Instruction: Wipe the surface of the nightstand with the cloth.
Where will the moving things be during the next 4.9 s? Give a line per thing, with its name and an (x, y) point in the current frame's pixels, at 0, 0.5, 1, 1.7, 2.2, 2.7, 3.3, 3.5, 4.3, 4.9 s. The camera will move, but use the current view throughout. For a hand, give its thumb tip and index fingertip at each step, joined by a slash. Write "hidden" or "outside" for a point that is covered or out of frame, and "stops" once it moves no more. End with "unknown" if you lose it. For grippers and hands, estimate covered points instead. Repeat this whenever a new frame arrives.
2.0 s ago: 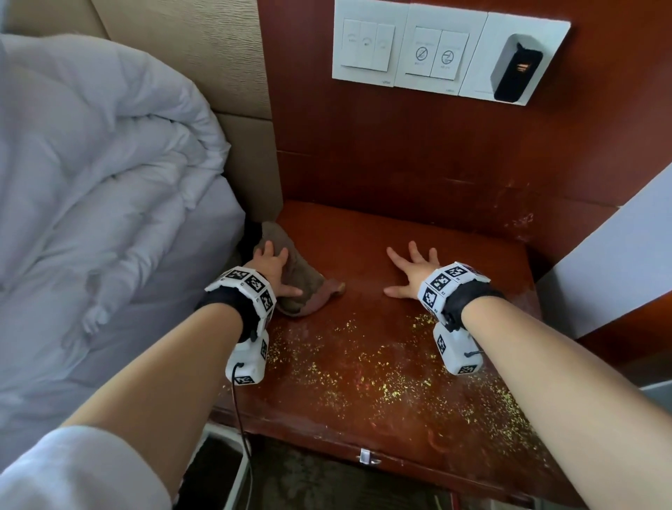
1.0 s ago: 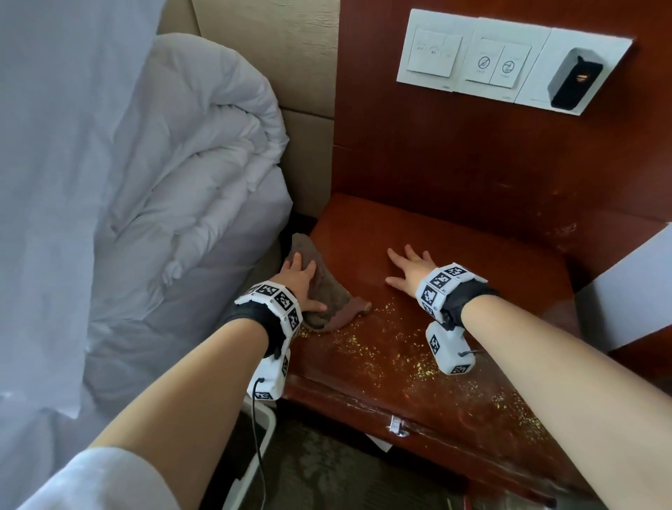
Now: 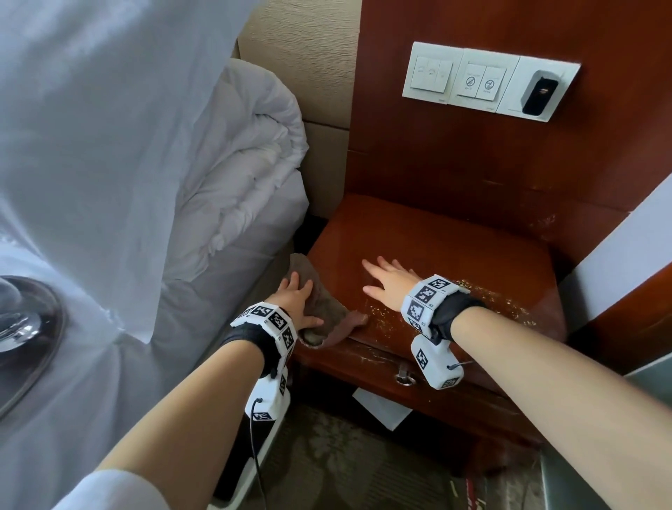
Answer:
brown and pink cloth: (322, 305) (331, 286) (349, 254) (364, 237) (357, 231) (352, 232) (437, 243) (469, 252) (499, 269) (513, 285)
left hand: (322, 322)/(309, 278) (334, 301)/(320, 259) (353, 266)/(338, 231) (375, 248)/(357, 219) (333, 274)/(304, 228) (332, 274)/(297, 232) (371, 276)/(371, 231) (396, 274)/(395, 231) (442, 277)/(437, 238) (442, 278)/(437, 243)
right hand: (364, 286)/(364, 260) (393, 273)/(395, 250) (401, 264)/(403, 235) (402, 266)/(402, 235) (387, 236)/(385, 215) (355, 252)/(347, 228) (440, 264)/(436, 239) (472, 274)/(469, 247) (500, 286)/(495, 256) (514, 307)/(511, 273)

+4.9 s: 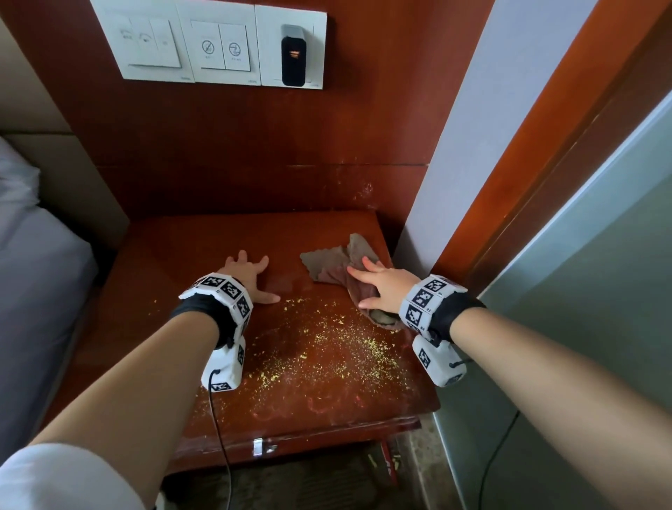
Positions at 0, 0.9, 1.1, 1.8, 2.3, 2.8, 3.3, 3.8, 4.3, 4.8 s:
brown and pink cloth: (353, 276) (362, 283) (364, 286) (371, 296) (352, 280) (338, 298) (296, 263) (293, 264) (287, 287) (309, 300)
left hand: (279, 298)/(265, 254) (272, 307)/(265, 271) (273, 306)/(265, 271) (271, 308)/(266, 272) (270, 308)/(266, 271) (271, 309)/(266, 272) (258, 307)/(251, 261) (259, 305)/(250, 259) (250, 293)/(244, 262) (326, 307)/(318, 271)
right hand: (358, 302)/(347, 263) (363, 307)/(354, 269) (367, 313)/(359, 273) (372, 326)/(364, 283) (351, 310)/(343, 270) (339, 333)/(327, 290) (296, 294)/(287, 257) (292, 294)/(283, 257) (283, 319)/(276, 278) (355, 293)/(345, 262)

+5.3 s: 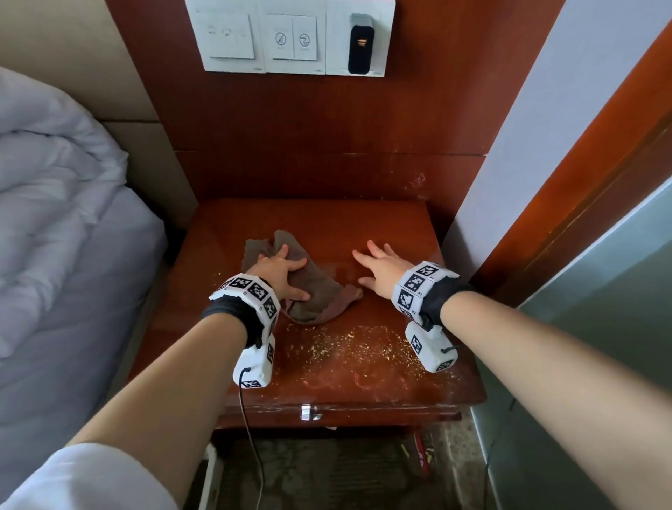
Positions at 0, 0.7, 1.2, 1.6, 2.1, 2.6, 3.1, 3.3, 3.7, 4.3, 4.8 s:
brown and pink cloth: (301, 282) (234, 285) (224, 301) (227, 285) (230, 263) (221, 301) (186, 370) (184, 387) (232, 386) (340, 369) (397, 365)
left hand: (309, 296)/(305, 256) (241, 302)/(239, 261) (237, 314)/(228, 272) (240, 293)/(229, 258) (245, 269)/(231, 239) (237, 312)/(224, 275) (213, 385)/(199, 335) (210, 402)/(196, 350) (264, 408)/(254, 353) (360, 392)/(350, 335) (420, 392)/(410, 335)
right hand: (360, 279)/(354, 248) (300, 281)/(293, 248) (299, 282)/(293, 250) (299, 282)/(293, 249) (299, 282)/(293, 248) (280, 281)/(277, 250) (214, 407)/(203, 354) (220, 420)/(204, 371) (275, 423)/(263, 375) (437, 380)/(453, 331) (477, 367)/(477, 331)

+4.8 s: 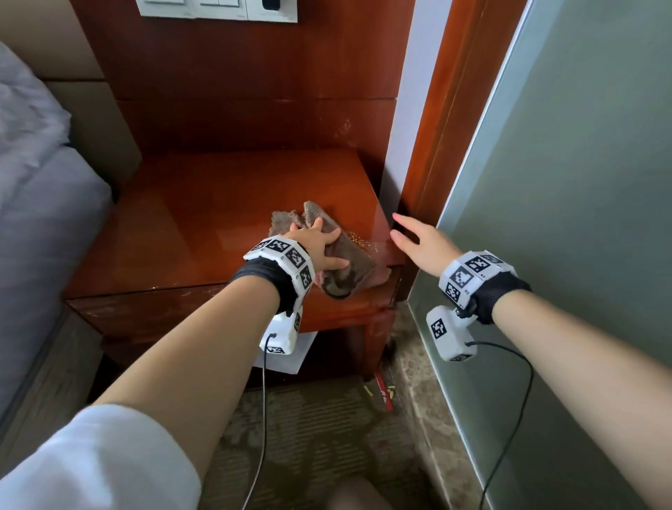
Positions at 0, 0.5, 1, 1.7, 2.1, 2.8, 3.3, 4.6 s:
brown and pink cloth: (330, 250) (320, 247) (345, 248) (343, 264) (298, 244) (355, 239) (370, 259) (338, 186)
left hand: (349, 264)/(341, 228) (251, 263)/(228, 229) (253, 261)/(230, 230) (254, 260)/(231, 230) (254, 260)/(231, 229) (253, 261)/(231, 229) (253, 260)/(230, 230) (252, 200)/(239, 173)
right hand: (392, 233)/(393, 213) (304, 256)/(300, 219) (333, 258)/(333, 228) (343, 272)/(327, 247) (292, 247)/(285, 227) (343, 241)/(343, 218) (367, 270)/(359, 240) (328, 191)/(326, 174)

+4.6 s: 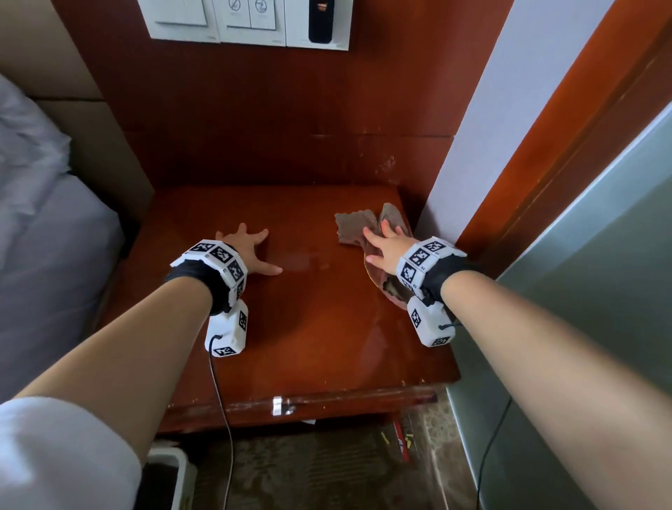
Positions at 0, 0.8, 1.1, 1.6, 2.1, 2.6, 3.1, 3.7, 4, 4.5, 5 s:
brown and pink cloth: (379, 248) (362, 208) (361, 207) (349, 230) (347, 265) (338, 339) (363, 365) (433, 372) (425, 351) (409, 283) (394, 223)
left hand: (281, 269)/(265, 226) (275, 234)/(263, 195) (274, 230)/(264, 193) (270, 237)/(259, 198) (262, 285)/(251, 235) (256, 368)/(240, 311) (251, 400)/(237, 341) (257, 389)/(238, 341) (272, 372)/(252, 325) (295, 303)/(282, 261) (308, 244)/(295, 209)
right hand: (367, 256)/(365, 228) (348, 212)/(348, 190) (348, 212)/(348, 189) (336, 244)/(335, 216) (334, 280)/(330, 248) (321, 359)/(316, 317) (354, 382)/(345, 340) (429, 379)/(420, 340) (419, 353)/(412, 318) (402, 286)/(395, 257) (385, 228)/(383, 205)

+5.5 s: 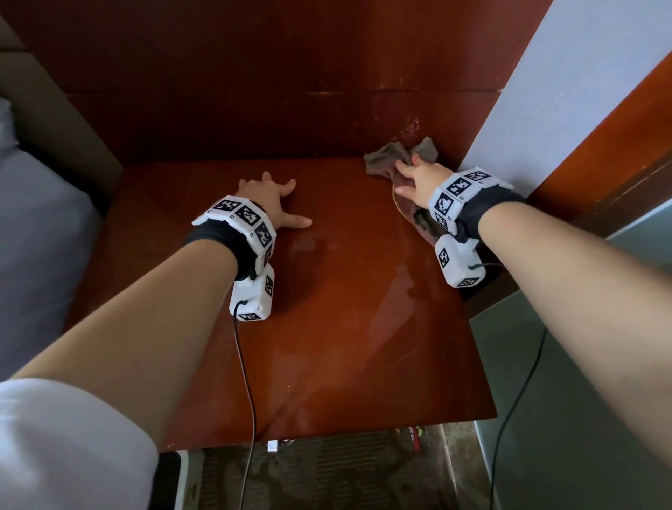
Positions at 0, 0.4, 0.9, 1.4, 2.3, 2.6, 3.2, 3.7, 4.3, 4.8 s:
brown and pink cloth: (407, 182) (410, 193) (423, 239) (448, 350) (358, 443) (365, 428) (227, 430) (110, 444) (241, 423) (319, 431)
left hand: (311, 222)/(294, 177) (309, 224)/(291, 180) (293, 290)/(276, 232) (261, 408)/(238, 339) (303, 454)/(291, 383) (399, 451)/(390, 378) (233, 448)/(232, 381) (91, 458)/(87, 399) (277, 440)/(274, 380) (301, 432)/(293, 363)
right hand: (397, 186)/(398, 157) (398, 201)/(400, 169) (411, 251)/(412, 215) (435, 361)/(433, 313) (391, 398)/(393, 343) (454, 405)/(456, 355) (342, 419)/(342, 359) (309, 411)/(313, 350) (359, 400)/(355, 352) (372, 419)/(372, 356)

